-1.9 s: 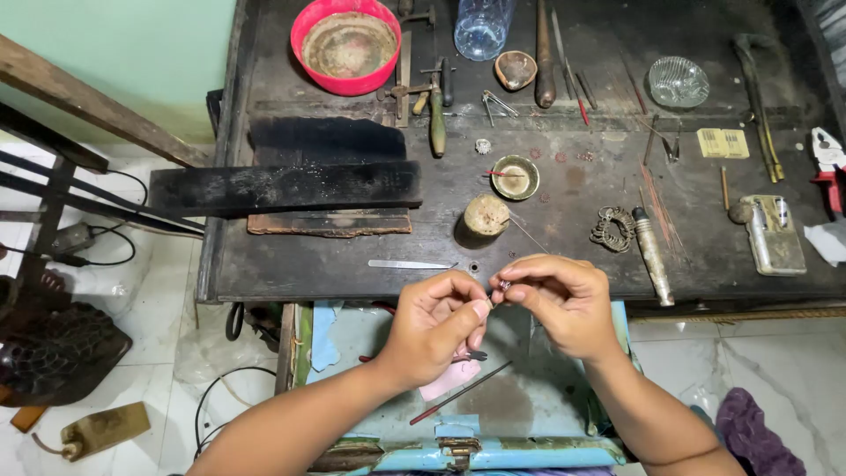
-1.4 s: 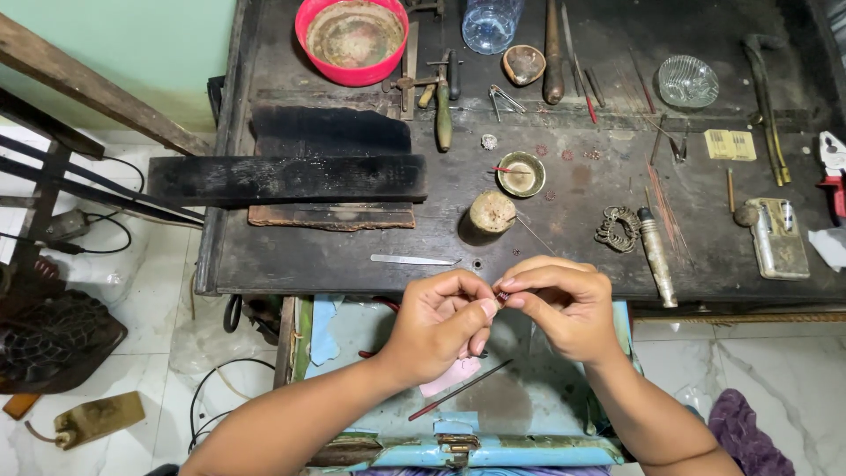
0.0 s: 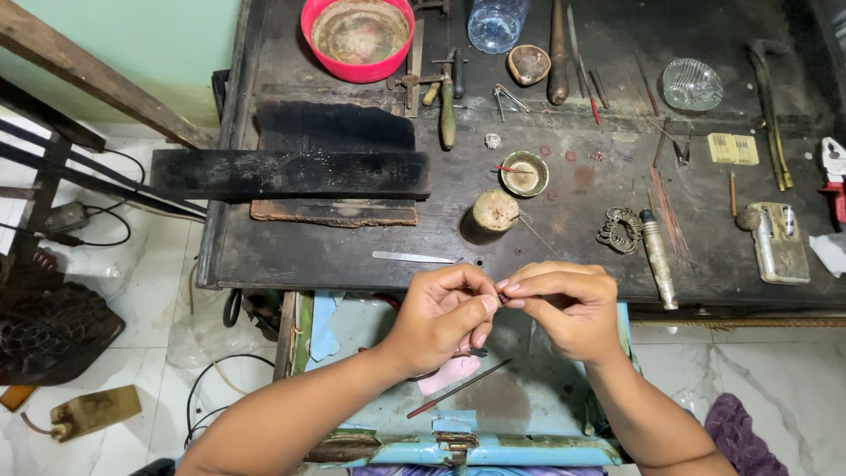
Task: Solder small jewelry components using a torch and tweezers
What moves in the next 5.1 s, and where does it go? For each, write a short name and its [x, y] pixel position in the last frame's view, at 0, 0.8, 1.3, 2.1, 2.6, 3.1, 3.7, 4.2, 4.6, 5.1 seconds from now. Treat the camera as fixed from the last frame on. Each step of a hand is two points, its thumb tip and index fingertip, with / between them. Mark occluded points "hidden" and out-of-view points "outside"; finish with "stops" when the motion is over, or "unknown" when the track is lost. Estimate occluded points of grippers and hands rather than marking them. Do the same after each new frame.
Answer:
left hand: [493, 300]/[498, 304] [498, 306]/[501, 305] [500, 309]/[495, 313] [503, 317]/[500, 303] [501, 320]/[501, 305] [501, 317]/[502, 304] stops

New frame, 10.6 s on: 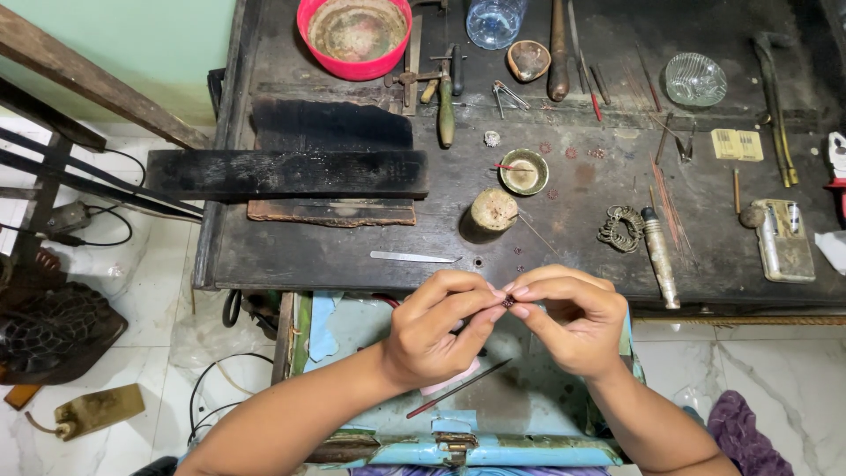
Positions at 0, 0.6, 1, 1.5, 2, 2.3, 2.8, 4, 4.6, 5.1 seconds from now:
small metal jewelry piece: [509, 301] [510, 302] [508, 300] [505, 287] [509, 281] [537, 258] [554, 244] [613, 235] [539, 255] [518, 260]
small round metal cup: [522, 172] [522, 172] [522, 172] [522, 172] [522, 172] [522, 172] [522, 172] [529, 171] [436, 275] [460, 262]
thin red-handled pick: [514, 168] [514, 168] [514, 168] [514, 168] [514, 168] [514, 168] [514, 168] hidden [432, 272] [451, 259]
left hand: [496, 301]/[499, 302] [496, 298]/[501, 302] [498, 301]/[501, 302] [490, 292]/[500, 285] [494, 283]/[504, 268] [524, 265]/[533, 250] [542, 248]/[552, 237] [532, 197]/[528, 144] [429, 309]/[432, 249] [425, 266]/[423, 244]
right hand: [512, 304]/[517, 298] [509, 309]/[524, 301] [508, 307]/[521, 295] [503, 296]/[513, 283] [508, 292]/[520, 279] [532, 266]/[546, 254] [543, 255]/[574, 231] [610, 247]/[620, 224] [537, 265]/[545, 245] [518, 269]/[522, 252]

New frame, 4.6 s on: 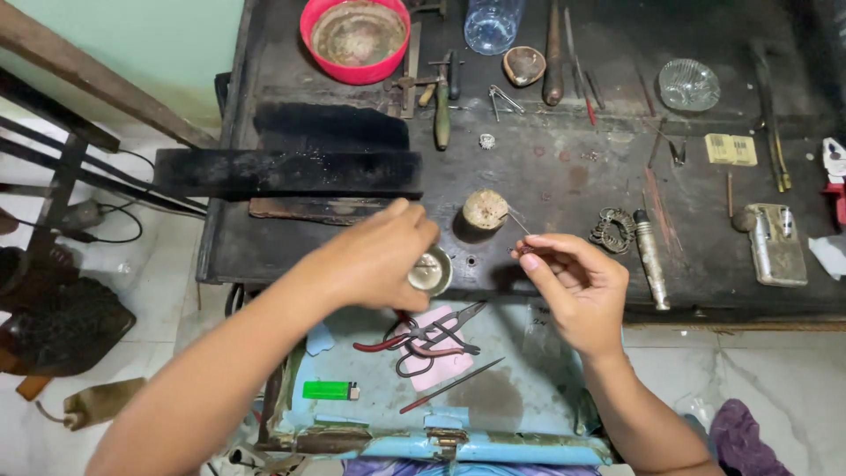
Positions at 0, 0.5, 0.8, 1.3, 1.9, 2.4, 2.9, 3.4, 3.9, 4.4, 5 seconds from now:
small metal jewelry piece: [524, 251] [504, 256] [497, 259] [500, 259] [504, 257] [506, 255] [519, 262] [518, 277] stops
small round metal cup: [427, 271] [450, 258] stops
thin red-handled pick: [422, 267] [440, 255] [435, 254] [434, 254] [435, 254] [436, 256] [463, 251] [472, 272] stops
left hand: [418, 302]/[422, 244] [415, 261]/[413, 240] [419, 260]/[425, 251] [416, 260]/[419, 262] [418, 258]/[419, 262] [419, 259]/[419, 262] [443, 249]/[443, 255] [447, 266]/[448, 271] stops
right hand: [522, 261]/[529, 241] [504, 265]/[508, 248] [496, 266]/[500, 251] [501, 267]/[504, 248] [505, 266]/[507, 250] [507, 263]/[511, 248] [519, 269]/[523, 255] [520, 285]/[525, 273] stops

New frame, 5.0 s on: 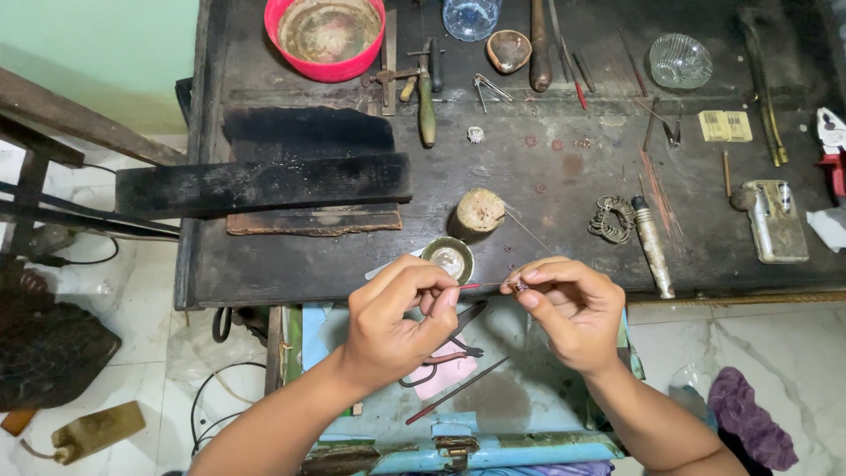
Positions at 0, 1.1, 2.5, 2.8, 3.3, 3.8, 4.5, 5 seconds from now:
small metal jewelry piece: [518, 286] [519, 284] [519, 290] [520, 289] [526, 275] [527, 258] [519, 257] [511, 257]
thin red-handled pick: [477, 287] [477, 288] [477, 288] [477, 288] [437, 256] stops
left hand: [451, 283]/[456, 287] [453, 286]/[455, 289] [449, 285]/[454, 289] [451, 284]/[455, 288] [418, 252]/[415, 262] stops
right hand: [521, 295]/[526, 284] [512, 296]/[524, 285] [521, 296]/[525, 286] [520, 297]/[525, 285] [524, 283]/[530, 274] [523, 266]/[533, 256] [518, 259]/[526, 252] [512, 262]/[518, 255]

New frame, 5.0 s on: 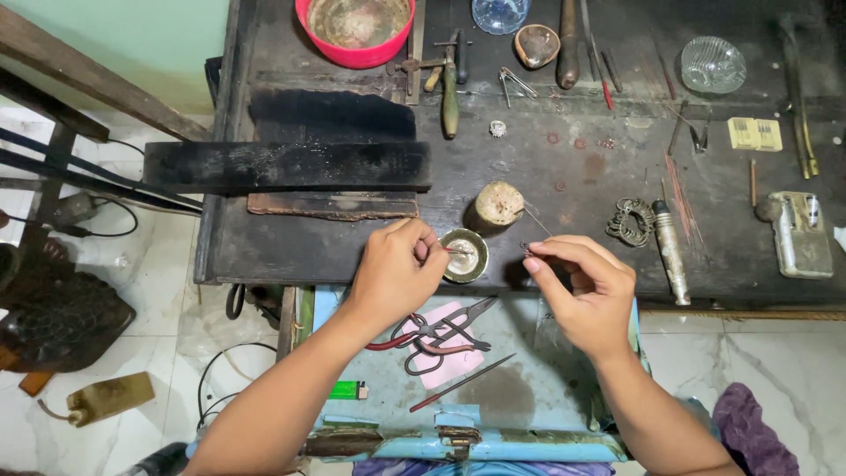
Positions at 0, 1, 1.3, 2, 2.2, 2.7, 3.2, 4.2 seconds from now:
small metal jewelry piece: [527, 251] [520, 272] stops
thin red-handled pick: [452, 250] [479, 269] stops
left hand: [436, 248]/[430, 256] [456, 266]/[457, 272] stops
right hand: [528, 256]/[534, 249] [520, 277]/[525, 268] [522, 279]/[527, 270] [522, 281]/[529, 272] [523, 281]/[527, 272] [522, 280]/[528, 272] stops

